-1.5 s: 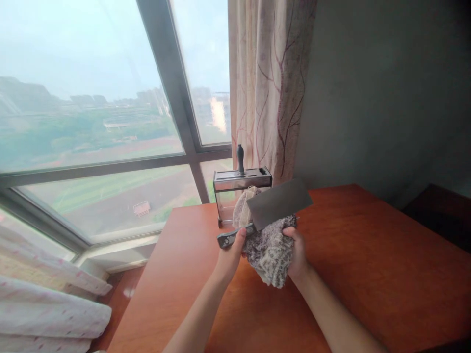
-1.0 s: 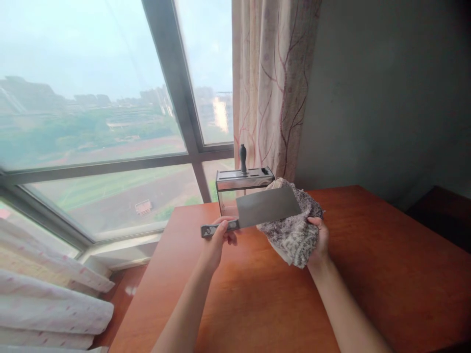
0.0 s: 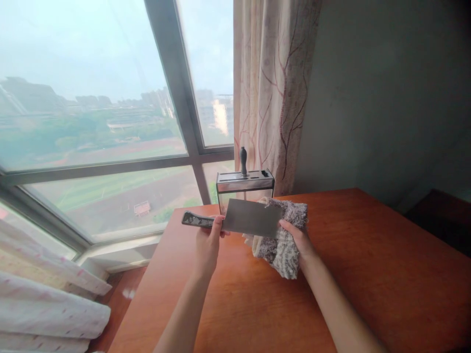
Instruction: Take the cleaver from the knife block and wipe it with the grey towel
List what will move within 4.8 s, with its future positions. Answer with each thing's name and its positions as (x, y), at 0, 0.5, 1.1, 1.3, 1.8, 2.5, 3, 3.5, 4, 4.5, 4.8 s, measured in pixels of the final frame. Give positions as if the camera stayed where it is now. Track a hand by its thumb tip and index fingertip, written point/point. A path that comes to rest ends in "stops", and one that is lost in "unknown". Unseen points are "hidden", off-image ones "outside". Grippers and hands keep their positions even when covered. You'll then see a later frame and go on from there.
steel cleaver with dark handle: (246, 218) (240, 218) (238, 241) (239, 246) (231, 244) (249, 266) (238, 258) (214, 230) (236, 216) (231, 217) (236, 217)
grey patterned towel: (284, 244) (278, 247) (275, 251) (271, 263) (261, 256) (265, 254) (261, 263) (259, 274) (275, 239) (263, 256) (271, 247)
left hand: (220, 219)/(226, 220) (227, 223)/(229, 222) (221, 222)/(227, 222) (226, 222)/(231, 224) (218, 220)/(224, 220) (245, 235)/(244, 240) (233, 227)/(237, 230) (194, 220)/(202, 224) (226, 223)/(226, 238) (219, 221)/(221, 230) (228, 225)/(230, 236)
right hand: (280, 223)/(279, 213) (275, 226)/(269, 218) (271, 229)/(258, 232) (266, 233)/(252, 236) (263, 240)/(254, 227) (258, 237)/(255, 232) (251, 244)/(248, 238) (250, 256)/(245, 247) (283, 220)/(272, 217) (267, 240)/(263, 231) (272, 228)/(269, 224)

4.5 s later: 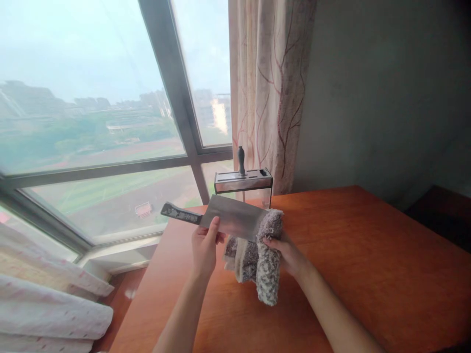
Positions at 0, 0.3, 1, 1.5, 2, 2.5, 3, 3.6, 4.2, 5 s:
steel cleaver with dark handle: (229, 217) (234, 217) (265, 212) (266, 209) (271, 210) (270, 211) (273, 209) (292, 202) (292, 202) (235, 210)
grey patterned towel: (261, 256) (269, 246) (293, 225) (283, 230) (277, 227) (292, 221) (274, 232) (289, 222) (281, 224) (213, 225)
left hand: (217, 221)/(219, 231) (226, 225)/(228, 236) (235, 228)/(244, 243) (233, 228)/(243, 241) (247, 237)/(252, 255) (239, 233)/(250, 245) (248, 238)/(250, 252) (249, 233)/(248, 248) (261, 249)/(266, 249) (210, 224)/(209, 217)
right hand: (264, 240)/(261, 230) (270, 227)/(268, 223) (314, 213)/(306, 204) (302, 219)/(293, 211) (288, 215)/(282, 210) (304, 213)/(296, 206) (278, 226)/(272, 218) (298, 212)/(291, 208) (289, 216)/(279, 213) (252, 237)/(242, 238)

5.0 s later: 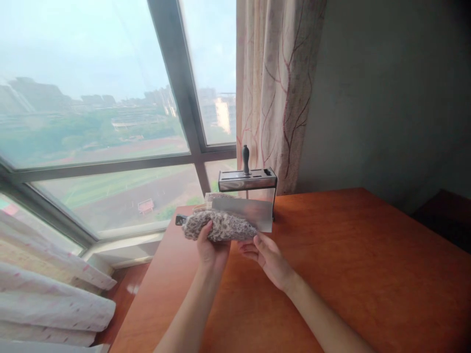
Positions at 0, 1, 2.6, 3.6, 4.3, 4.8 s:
steel cleaver with dark handle: (239, 209) (246, 227) (245, 228) (252, 228) (251, 228) (248, 231)
grey patterned towel: (217, 224) (226, 232) (193, 219) (196, 215) (193, 231) (198, 229)
left hand: (214, 223)/(213, 215) (226, 223)/(235, 219) (195, 216)/(193, 212) (202, 219)/(196, 212) (181, 219)/(200, 209) unknown
right hand: (256, 237)/(247, 237) (249, 249)/(251, 261) (267, 240)/(274, 256) (277, 234)/(278, 246) (277, 230)/(280, 240) (275, 231)/(278, 241)

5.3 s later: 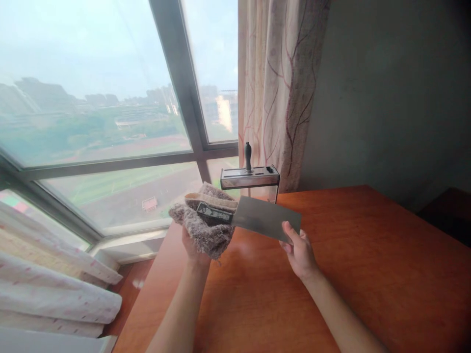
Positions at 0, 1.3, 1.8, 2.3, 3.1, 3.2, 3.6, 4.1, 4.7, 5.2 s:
steel cleaver with dark handle: (259, 217) (244, 238) (247, 248) (239, 240) (251, 231) (251, 231) (252, 249) (236, 254) (246, 253) (251, 254)
grey patterned towel: (205, 224) (205, 223) (221, 222) (213, 224) (218, 226) (219, 227) (225, 225) (202, 220) (219, 221) (224, 223)
left hand: (187, 214)/(205, 202) (201, 213)/(208, 208) (215, 215)/(219, 212) (211, 214)/(214, 212) (212, 221)/(218, 220) (214, 222)/(220, 221) (219, 215)/(226, 214) (196, 211)/(198, 208) (214, 214)/(220, 213) (218, 215)/(222, 212)
right hand: (286, 223)/(286, 234) (257, 258)/(261, 272) (256, 261)/(254, 264) (252, 263)/(258, 278) (258, 256)/(258, 261) (258, 256)/(258, 262) (253, 265)/(257, 275) (251, 273)/(240, 259) (254, 268)/(244, 255) (253, 267)/(246, 257)

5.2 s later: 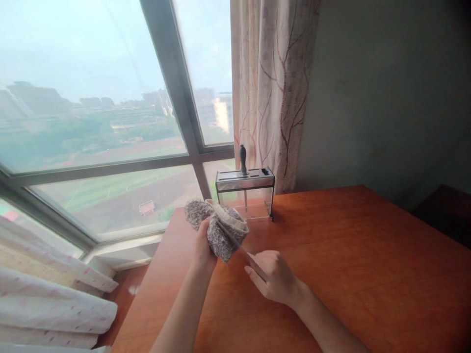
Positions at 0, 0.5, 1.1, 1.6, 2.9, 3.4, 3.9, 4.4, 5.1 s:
steel cleaver with dark handle: (247, 257) (233, 243) (239, 237) (238, 242) (248, 231) (244, 235) (245, 228) (247, 226) (242, 238)
grey patterned towel: (219, 227) (192, 225) (190, 223) (187, 223) hidden (184, 236) (192, 228) (199, 222) (199, 224)
left hand: (213, 219)/(217, 215) (187, 217)/(191, 213) (184, 216)/(191, 207) (182, 215)/(185, 211) unknown
right hand: (249, 270)/(242, 260) (249, 271)/(255, 281) (256, 252)/(258, 260) (251, 264)/(255, 272) (273, 240)/(288, 254) (271, 242)/(288, 257) (267, 242)/(268, 244) (269, 239)/(279, 254) (255, 258)/(265, 272)

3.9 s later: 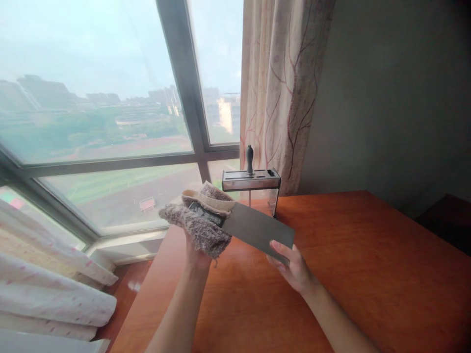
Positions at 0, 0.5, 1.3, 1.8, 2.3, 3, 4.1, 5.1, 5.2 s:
steel cleaver with dark handle: (252, 227) (253, 225) (248, 237) (247, 258) (248, 239) (250, 232) (258, 223) (253, 228) (251, 228)
grey patterned towel: (198, 225) (205, 219) (205, 221) (211, 220) (208, 224) (221, 227) (223, 227) (217, 222) (201, 217)
right hand: (274, 242)/(274, 244) (276, 239)/(285, 255) (261, 257)/(271, 272) (254, 265)/(244, 254) (259, 261)/(262, 275) (256, 258)/(265, 275) (272, 242)/(275, 256) (266, 254)/(265, 265) (267, 255)/(266, 266)

